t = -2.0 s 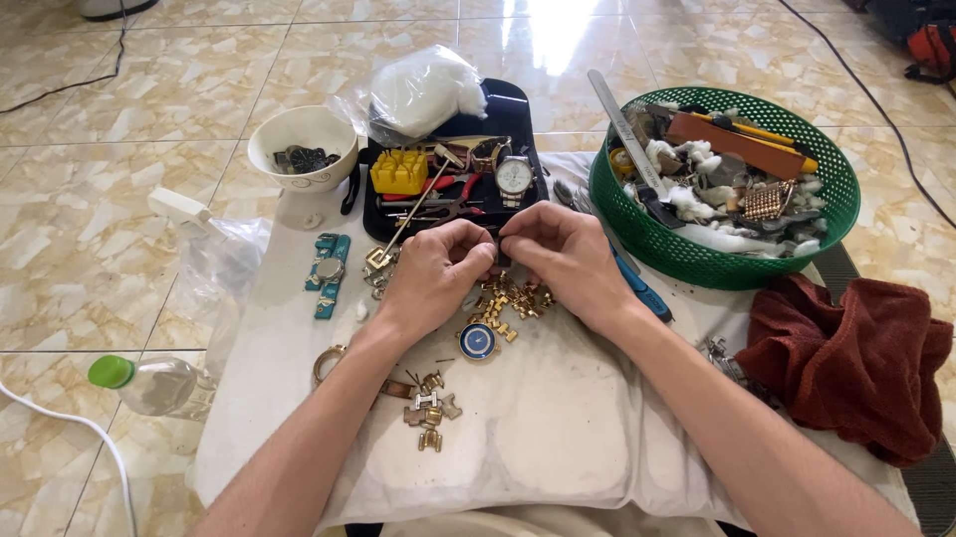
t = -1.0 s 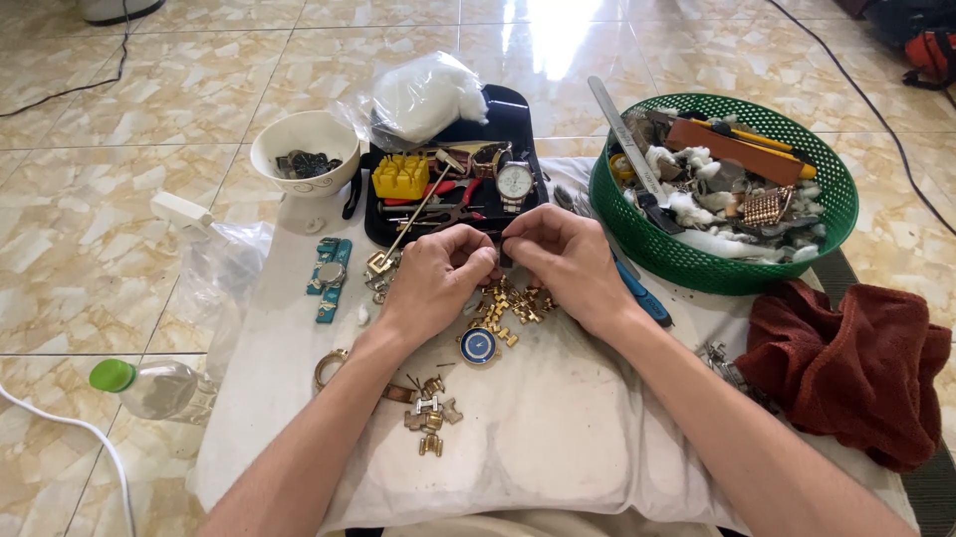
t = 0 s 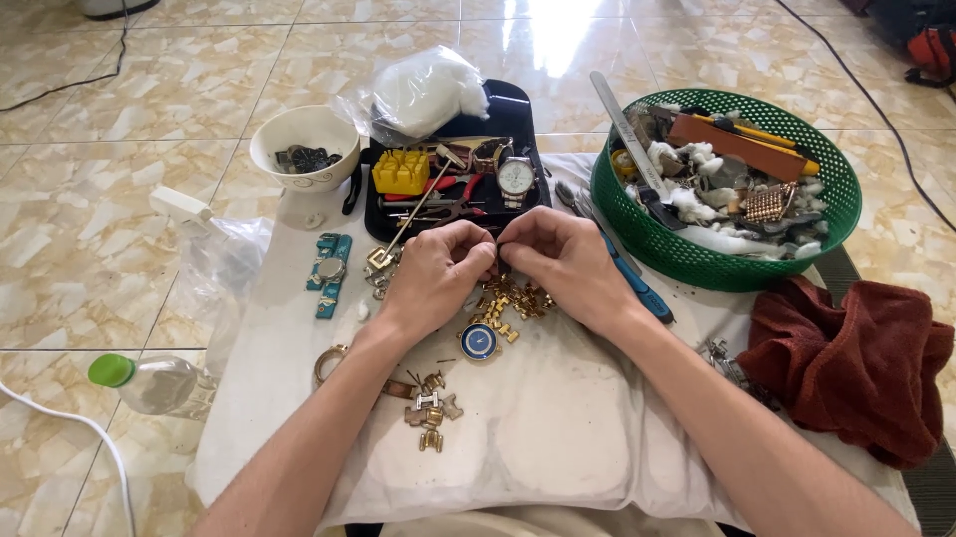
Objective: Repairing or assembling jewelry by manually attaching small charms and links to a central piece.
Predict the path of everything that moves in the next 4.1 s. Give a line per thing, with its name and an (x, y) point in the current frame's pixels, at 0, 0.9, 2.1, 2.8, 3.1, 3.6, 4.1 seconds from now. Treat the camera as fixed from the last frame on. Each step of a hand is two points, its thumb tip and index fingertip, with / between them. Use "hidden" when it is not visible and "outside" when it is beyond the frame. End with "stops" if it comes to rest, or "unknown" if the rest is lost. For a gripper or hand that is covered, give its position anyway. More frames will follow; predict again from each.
right hand: (512, 255)/(504, 242) (514, 250)/(505, 234) (524, 241)/(515, 228) (527, 237)/(518, 224) (513, 248)/(505, 233) stops

